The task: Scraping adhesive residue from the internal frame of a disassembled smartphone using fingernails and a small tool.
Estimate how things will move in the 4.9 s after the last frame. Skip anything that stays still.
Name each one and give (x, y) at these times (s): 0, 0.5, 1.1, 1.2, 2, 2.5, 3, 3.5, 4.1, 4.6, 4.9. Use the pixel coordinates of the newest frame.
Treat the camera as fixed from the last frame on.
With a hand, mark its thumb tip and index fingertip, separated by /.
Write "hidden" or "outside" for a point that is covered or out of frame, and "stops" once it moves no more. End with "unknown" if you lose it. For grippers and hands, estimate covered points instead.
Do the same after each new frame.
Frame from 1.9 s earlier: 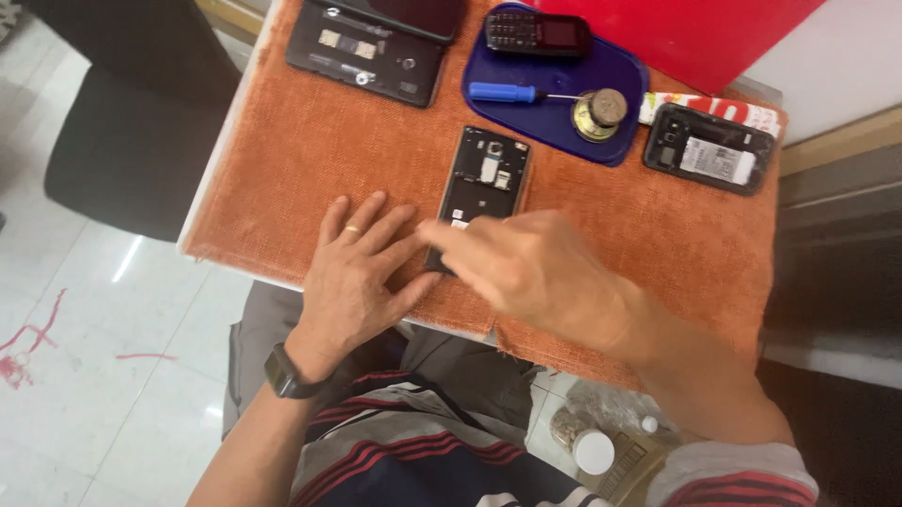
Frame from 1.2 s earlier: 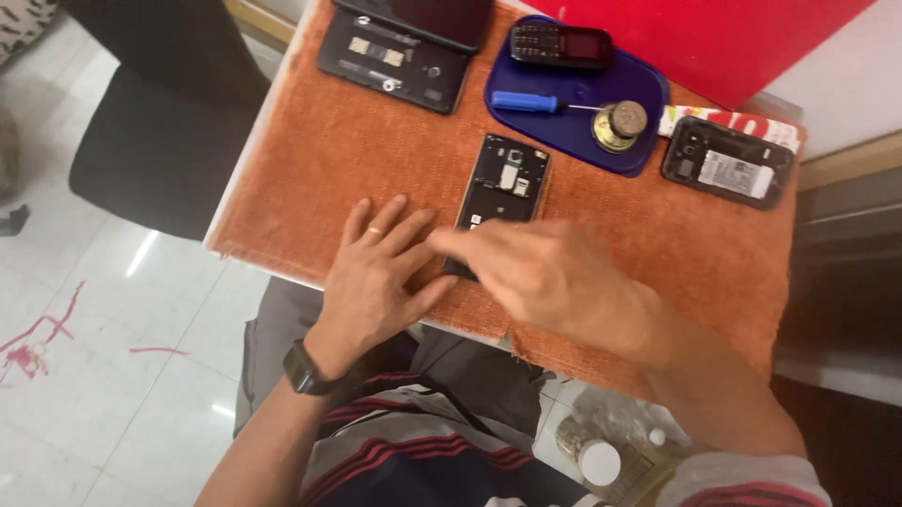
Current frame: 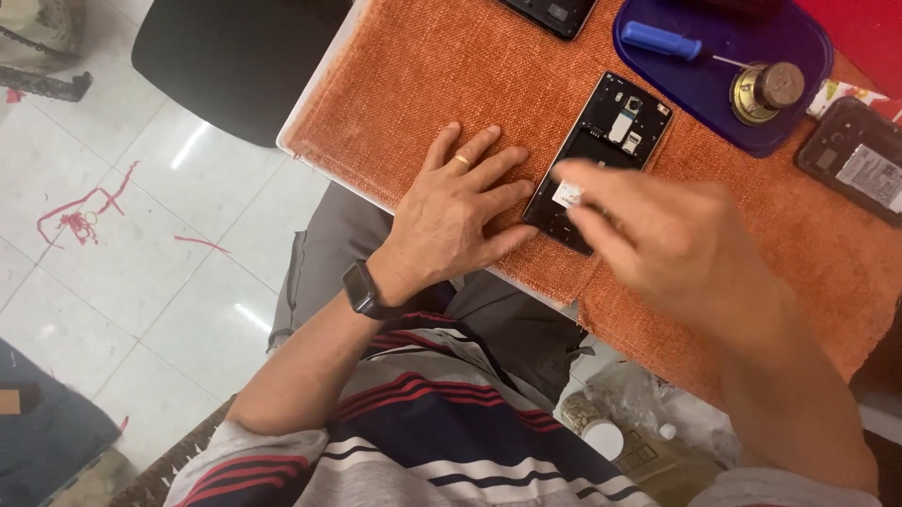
right hand: (575, 204)/(559, 174) (581, 217)/(545, 183) (582, 204)/(555, 178) (584, 202)/(554, 176) (573, 203)/(565, 173) (575, 208)/(565, 182) (588, 218)/(539, 192) (579, 192)/(570, 167) (569, 198)/(577, 168) (596, 214)/(554, 183) (586, 207)/(550, 174)

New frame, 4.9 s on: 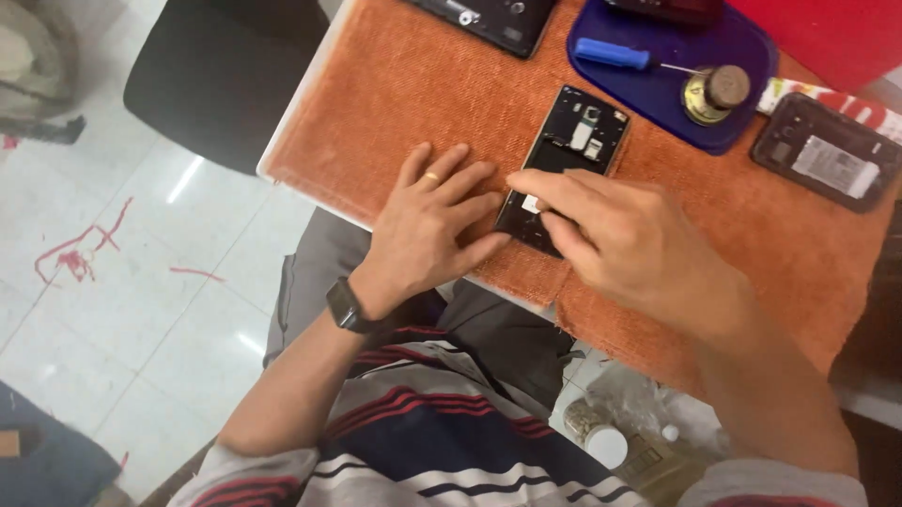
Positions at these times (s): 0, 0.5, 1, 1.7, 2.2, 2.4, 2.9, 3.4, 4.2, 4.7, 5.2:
right hand: (548, 211)/(510, 182) (533, 190)/(527, 164) (528, 208)/(523, 171) (546, 218)/(505, 192) (546, 206)/(515, 178) (534, 212)/(531, 172) (541, 224)/(504, 203) (548, 212)/(503, 199) (539, 206)/(523, 178) (533, 200)/(529, 179) (540, 214)/(514, 192)

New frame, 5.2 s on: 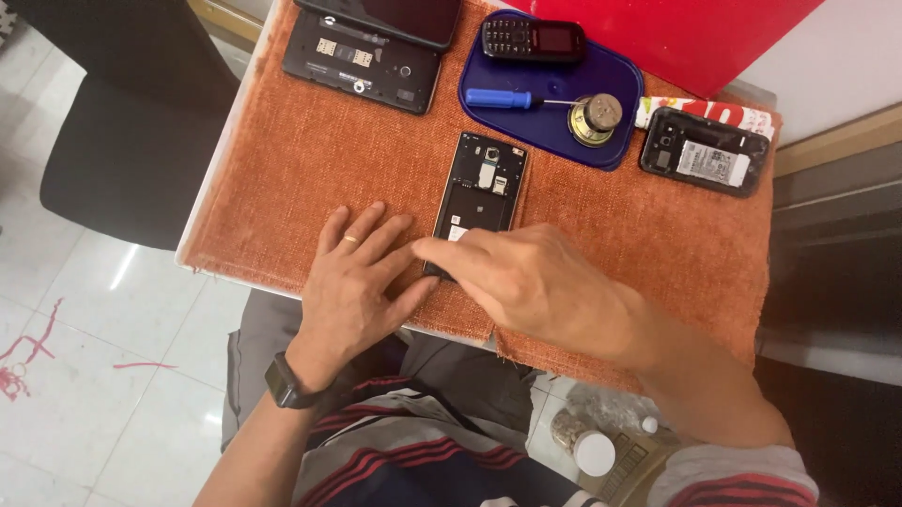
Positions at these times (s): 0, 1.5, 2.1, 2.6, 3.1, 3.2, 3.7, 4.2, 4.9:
black precision screwdriver: hidden (682, 105) (672, 116) (670, 118) (677, 120) (670, 128) (523, 225) (493, 234) (496, 231)
right hand: (453, 259)/(422, 245) (682, 90)/(730, 36) (668, 99)/(710, 49) (667, 103)/(705, 51) (680, 101)/(729, 48) (682, 108)/(724, 63) (517, 206)/(520, 161) (486, 221)/(490, 174) (493, 225)/(495, 169)

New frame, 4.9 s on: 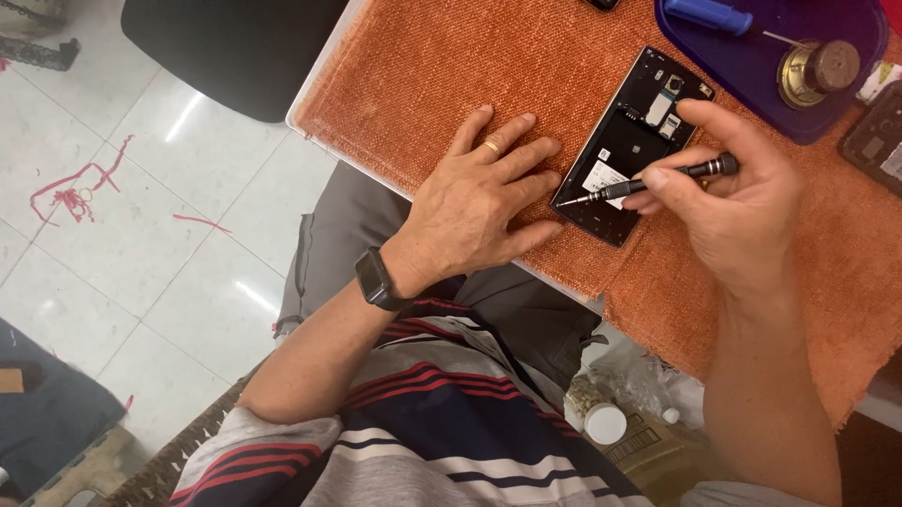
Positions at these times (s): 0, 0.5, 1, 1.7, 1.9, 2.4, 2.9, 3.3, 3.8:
black precision screwdriver: (647, 183) (644, 183) (644, 184) (597, 191) (586, 189) (594, 179) (596, 177) hidden hidden
right hand: (647, 174)/(679, 107) (645, 175)/(676, 108) (643, 172)/(672, 113) (579, 200)/(557, 154) (576, 179)/(544, 152) (575, 179)/(564, 146) (575, 173)/(569, 142) (565, 216)/(530, 189) (561, 218)/(536, 196)

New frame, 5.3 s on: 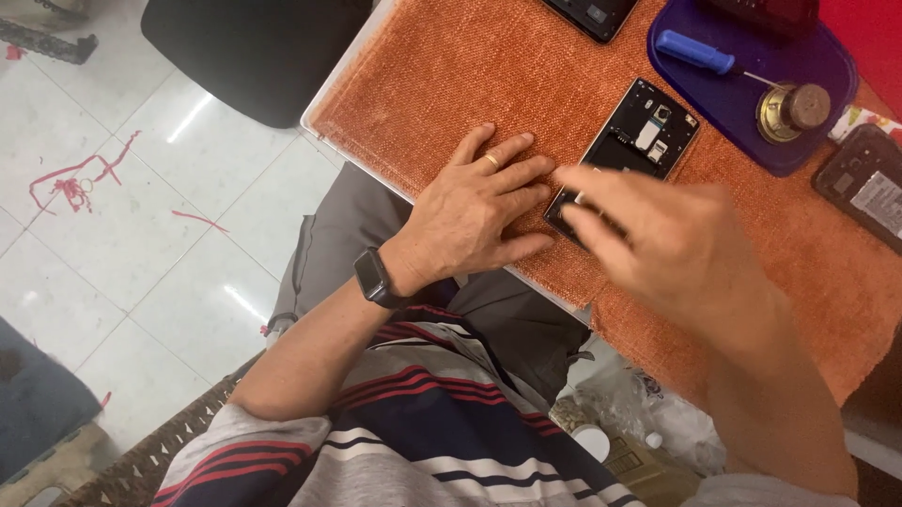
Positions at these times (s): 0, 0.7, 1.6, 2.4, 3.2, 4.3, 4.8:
left hand: (553, 244)/(544, 193) (553, 239)/(549, 194) (552, 242)/(552, 193) (567, 253)/(561, 190) (567, 253)/(562, 184) (567, 256)/(569, 164) (561, 262)/(574, 160)
right hand: (561, 211)/(557, 182) (575, 229)/(532, 201) (563, 231)/(552, 180) (573, 228)/(537, 206) (576, 227)/(551, 218) (563, 236)/(541, 218) (550, 243)/(529, 202)

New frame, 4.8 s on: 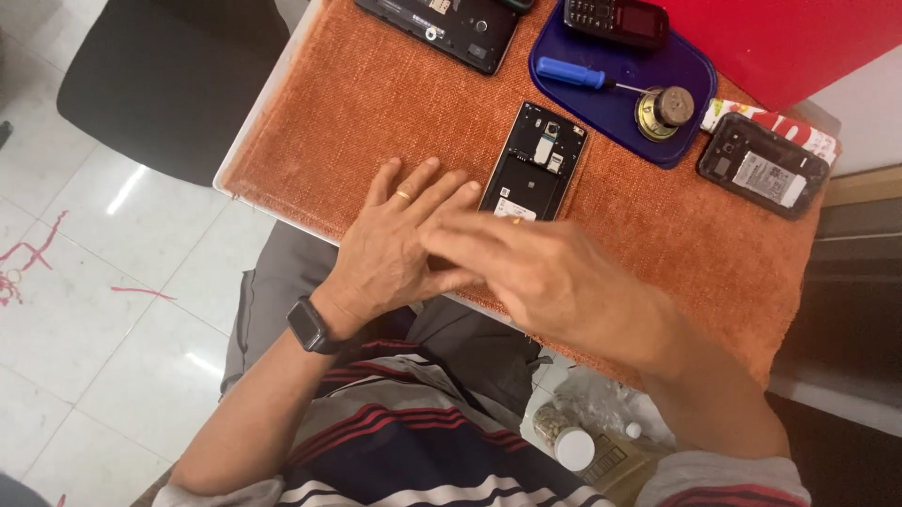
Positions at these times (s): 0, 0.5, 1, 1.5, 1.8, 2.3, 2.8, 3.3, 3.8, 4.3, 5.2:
left hand: (487, 281)/(477, 186) (486, 264)/(471, 206) (482, 256)/(469, 212) (481, 260)/(467, 209) (482, 266)/(473, 207) (487, 270)/(472, 209) (480, 262)/(469, 215) (483, 265)/(469, 210) (484, 269)/(466, 215) (484, 265)/(474, 209) (483, 263)/(466, 220)
right hand: (460, 267)/(427, 235) (474, 235)/(457, 217) (469, 235)/(454, 227) (482, 256)/(441, 223) (483, 258)/(440, 236) (481, 243)/(504, 249) (476, 258)/(444, 244) (477, 254)/(434, 228) (477, 232)/(467, 205) (472, 242)/(450, 225) (497, 266)/(452, 256)

